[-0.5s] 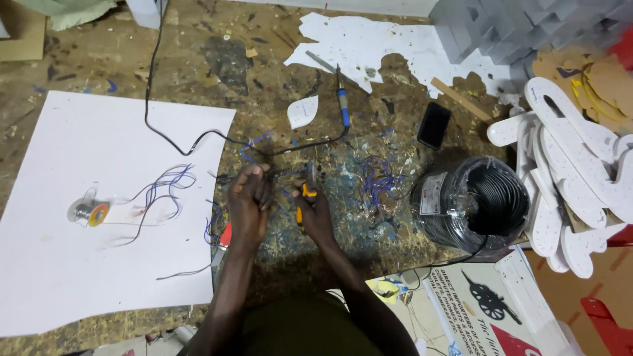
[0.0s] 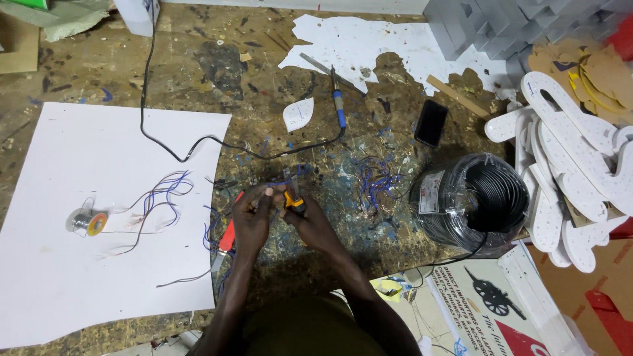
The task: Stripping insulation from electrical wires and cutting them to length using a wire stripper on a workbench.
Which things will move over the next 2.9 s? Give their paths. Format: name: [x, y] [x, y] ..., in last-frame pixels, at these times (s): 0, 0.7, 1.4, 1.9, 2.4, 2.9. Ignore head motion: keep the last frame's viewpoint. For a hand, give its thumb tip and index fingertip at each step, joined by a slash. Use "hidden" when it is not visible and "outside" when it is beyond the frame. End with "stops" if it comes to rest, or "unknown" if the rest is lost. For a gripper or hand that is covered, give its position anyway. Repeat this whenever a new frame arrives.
wire stripper with yellow and black handles: [293, 198] [296, 200] [279, 212] [309, 202] [296, 207] [282, 213]
short blue wire strand: [278, 183] [281, 192] [253, 190] [245, 177] hidden hidden
left hand: [266, 187]/[273, 180] [273, 196]/[273, 215] [256, 193]/[263, 203] [246, 176]/[253, 183] [339, 179]/[342, 167] [201, 193]/[199, 190]
right hand: [275, 205]/[275, 200] [285, 202]/[282, 201] [267, 213]/[266, 203] [295, 200]/[296, 196] [287, 210]/[294, 198] [270, 222]/[273, 199]

